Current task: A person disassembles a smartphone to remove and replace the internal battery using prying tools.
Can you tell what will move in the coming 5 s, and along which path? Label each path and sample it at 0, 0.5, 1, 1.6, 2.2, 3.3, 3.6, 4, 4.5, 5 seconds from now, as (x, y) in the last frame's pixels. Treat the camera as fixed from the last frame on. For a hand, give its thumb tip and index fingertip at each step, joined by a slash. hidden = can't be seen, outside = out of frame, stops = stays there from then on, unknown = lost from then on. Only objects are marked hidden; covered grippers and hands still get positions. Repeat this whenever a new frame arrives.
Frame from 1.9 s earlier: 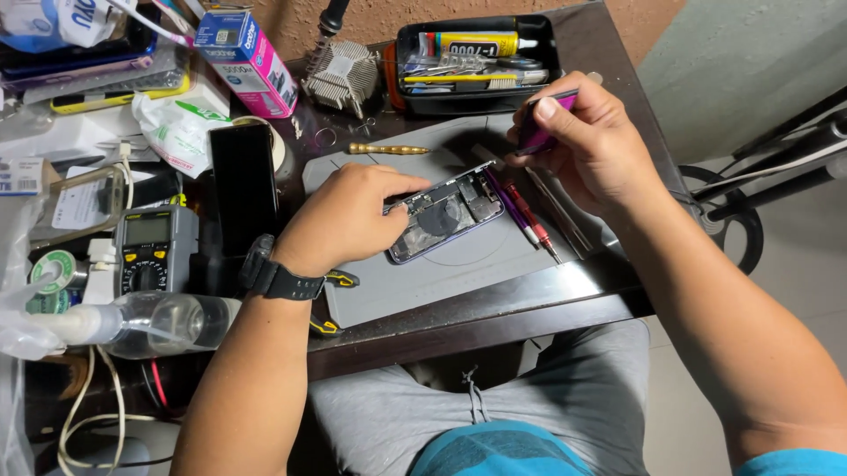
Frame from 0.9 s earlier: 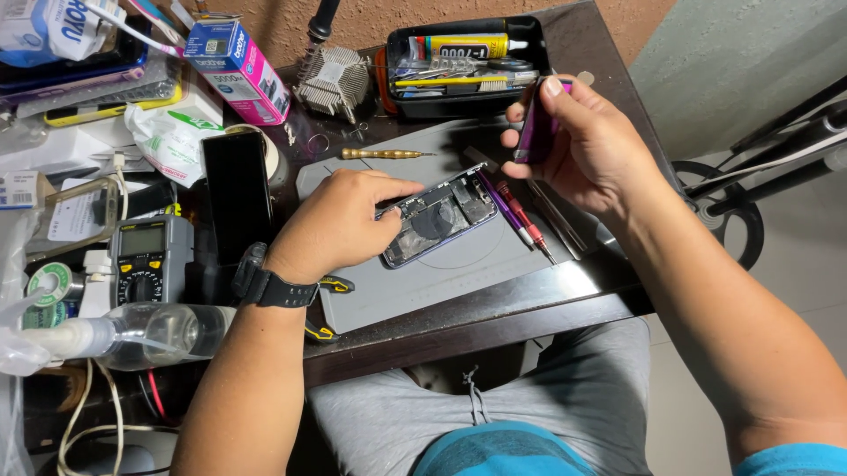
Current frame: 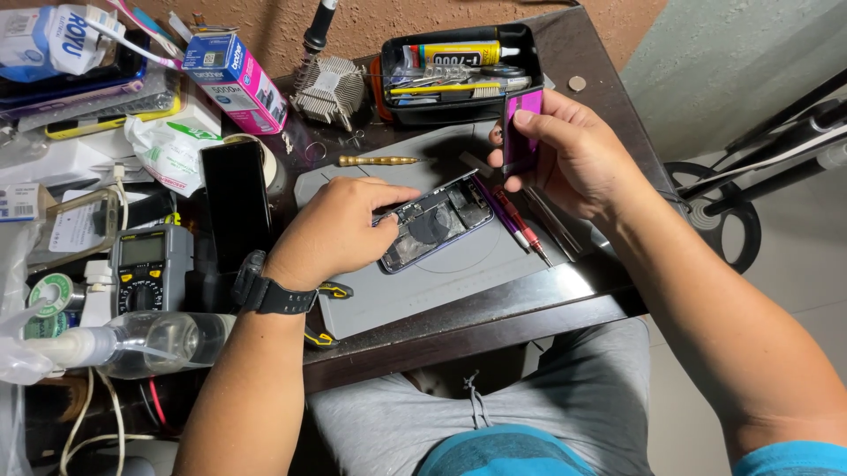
purple and black phone battery: (521, 130) (512, 133) (511, 128) (512, 128) (520, 128) (528, 129) (538, 126) (548, 125) (518, 122) (517, 122)
right hand: (515, 120)/(511, 117) (504, 130)/(501, 128) (504, 130)/(497, 111) (507, 126)/(499, 113) (533, 96)/(509, 104) (555, 78)/(511, 115) (530, 99)/(532, 117) (580, 59)/(524, 118) (534, 94)/(505, 96) (530, 104)/(506, 100)

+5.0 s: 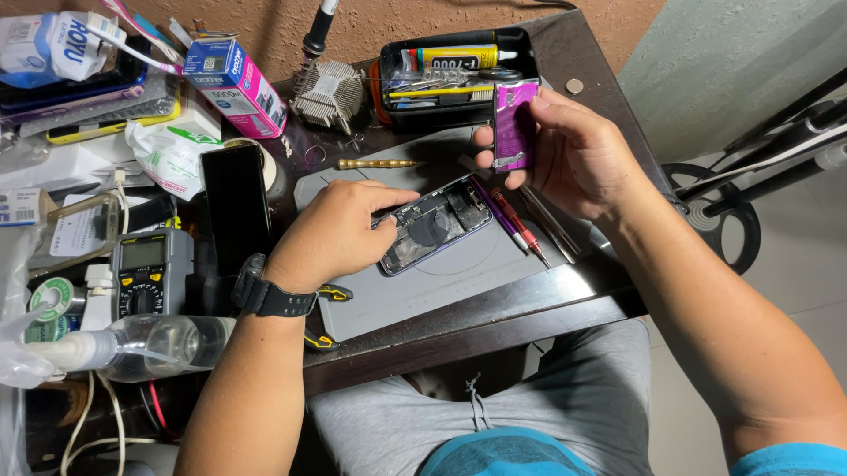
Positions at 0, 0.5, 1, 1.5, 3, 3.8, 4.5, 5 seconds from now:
purple and black phone battery: (515, 124) (536, 106) (552, 102) (471, 267) stops
metal tweezers: (551, 225) (551, 225) (551, 225) (551, 225) (486, 247) (468, 243) (473, 237) (480, 231)
right hand: (528, 106)/(504, 102) (551, 80)/(510, 87) (548, 92)/(511, 77) (458, 302)/(475, 247) (485, 254)/(486, 246) (462, 241)/(468, 237) (465, 233)/(471, 233) (473, 227)/(476, 228)

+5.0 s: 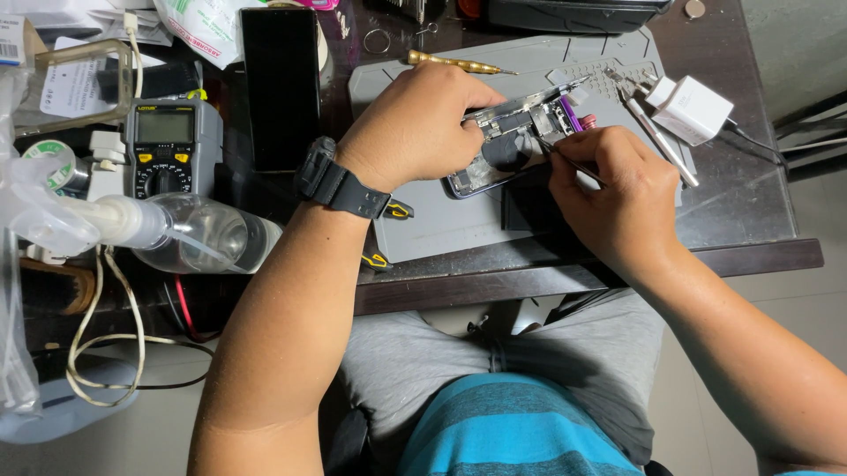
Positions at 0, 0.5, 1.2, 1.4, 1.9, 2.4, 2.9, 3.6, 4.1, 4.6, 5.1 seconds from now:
metal tweezers: (572, 161) (679, 149) (628, 147) (593, 142) (577, 141) (574, 139) (585, 139) (585, 135) (575, 136) (578, 135) (650, 130)
left hand: (463, 124)/(511, 117) (458, 124)/(488, 132) (477, 130)/(503, 104) (474, 129)/(498, 106) (456, 122)/(509, 111) (457, 123)/(509, 112) (456, 123)/(508, 112) (455, 122)/(508, 114) (454, 124)/(507, 112) (457, 123)/(508, 109) (456, 121)/(504, 117)
right hand: (562, 155)/(571, 157) (644, 153)/(656, 146) (597, 156)/(603, 141) (561, 152)/(570, 136) (556, 147)/(564, 147) (560, 146)/(569, 147) (565, 146)/(572, 144) (557, 140)/(571, 142) (558, 146)/(568, 142) (561, 146)/(567, 140) (626, 133)/(638, 127)

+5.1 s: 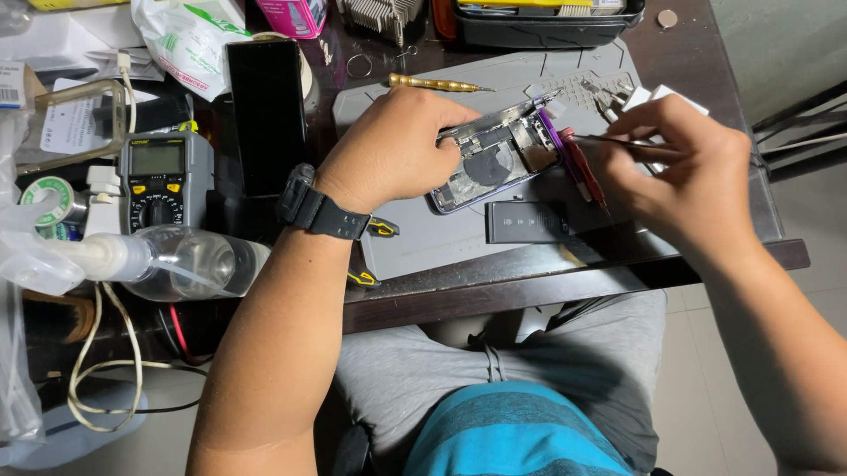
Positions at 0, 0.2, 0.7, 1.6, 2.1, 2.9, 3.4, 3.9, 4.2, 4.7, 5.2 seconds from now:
purple and black phone battery: (527, 221) (527, 221) (527, 221) (527, 221) (527, 221) (527, 221) (527, 221) (519, 223) (554, 217) hidden hidden
opened smartphone: (495, 159) (497, 160) (497, 156) (483, 158) (486, 151) (488, 152) (494, 160) (496, 156) (496, 157) (489, 156) (462, 159)
metal tweezers: (622, 143) (643, 150) (624, 158) (634, 175) stops
left hand: (436, 141)/(484, 134) (436, 143)/(476, 144) (443, 138)/(484, 123) (441, 143)/(489, 124) (444, 144)/(472, 147) (441, 144)/(475, 145) (443, 143)/(488, 130) (433, 141)/(444, 152) (435, 140)/(454, 151) (432, 140)/(438, 149) (420, 129)/(460, 112)
right hand: (603, 145)/(614, 139) (639, 153)/(661, 158) (628, 172)/(652, 184) (502, 197)/(493, 146) (474, 227)/(459, 160) (471, 225)/(453, 172) (514, 221)/(512, 196) (520, 242)/(526, 196) (551, 236)/(587, 212) (518, 186)/(524, 181) (486, 194)/(494, 198)

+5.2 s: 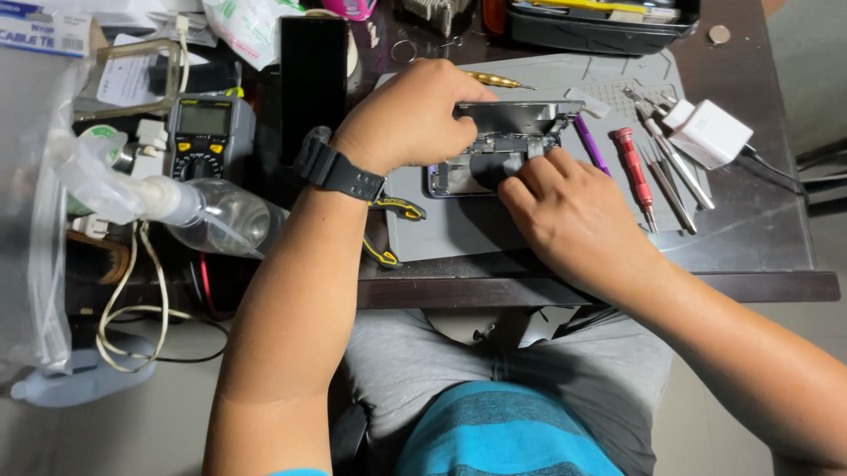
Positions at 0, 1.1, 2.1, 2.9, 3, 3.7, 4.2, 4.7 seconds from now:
opened smartphone: (496, 152) (501, 167) (508, 169) (503, 171) (499, 173) (497, 173) (502, 171) (506, 169)
left hand: (459, 118)/(500, 106) (474, 143)/(509, 142) (481, 152)/(510, 148) (477, 154)/(460, 168) (476, 155)/(453, 156) (476, 157)/(470, 176) (482, 156)/(497, 166) (476, 154)/(500, 164)
right hand: (515, 190)/(523, 195) (532, 230)/(504, 196) (509, 225)/(508, 193) (490, 241)/(476, 185) (483, 242)/(473, 182) (490, 251)/(483, 187) (487, 257)/(478, 195) (479, 253)/(471, 193)

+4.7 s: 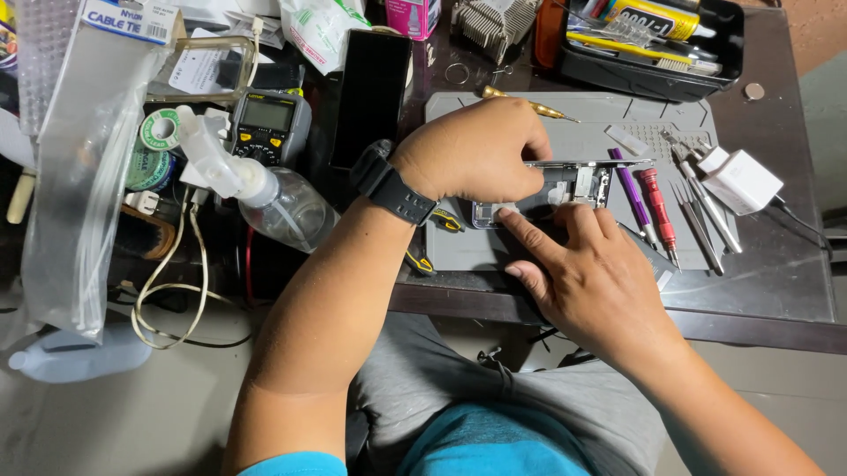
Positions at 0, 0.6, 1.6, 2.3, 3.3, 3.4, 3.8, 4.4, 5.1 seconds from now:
purple and black phone battery: hidden hidden hidden (660, 259) (660, 259) (660, 259) (660, 259) (709, 258) (736, 252)
left hand: (521, 174)/(540, 186) (521, 177)/(538, 190) (523, 176)/(538, 188) (523, 175)/(539, 180) (513, 174)/(511, 185) (514, 173)/(515, 188) (520, 176)/(525, 191) (519, 173)/(542, 183) (517, 165)/(497, 166)
right hand: (511, 269)/(509, 211) (556, 258)/(575, 222) (551, 253)/(569, 212) (593, 240)/(584, 219) (531, 247)/(546, 194) (542, 248)/(562, 199) (697, 258)/(656, 233) (633, 287)/(651, 242) (655, 278)/(674, 238)

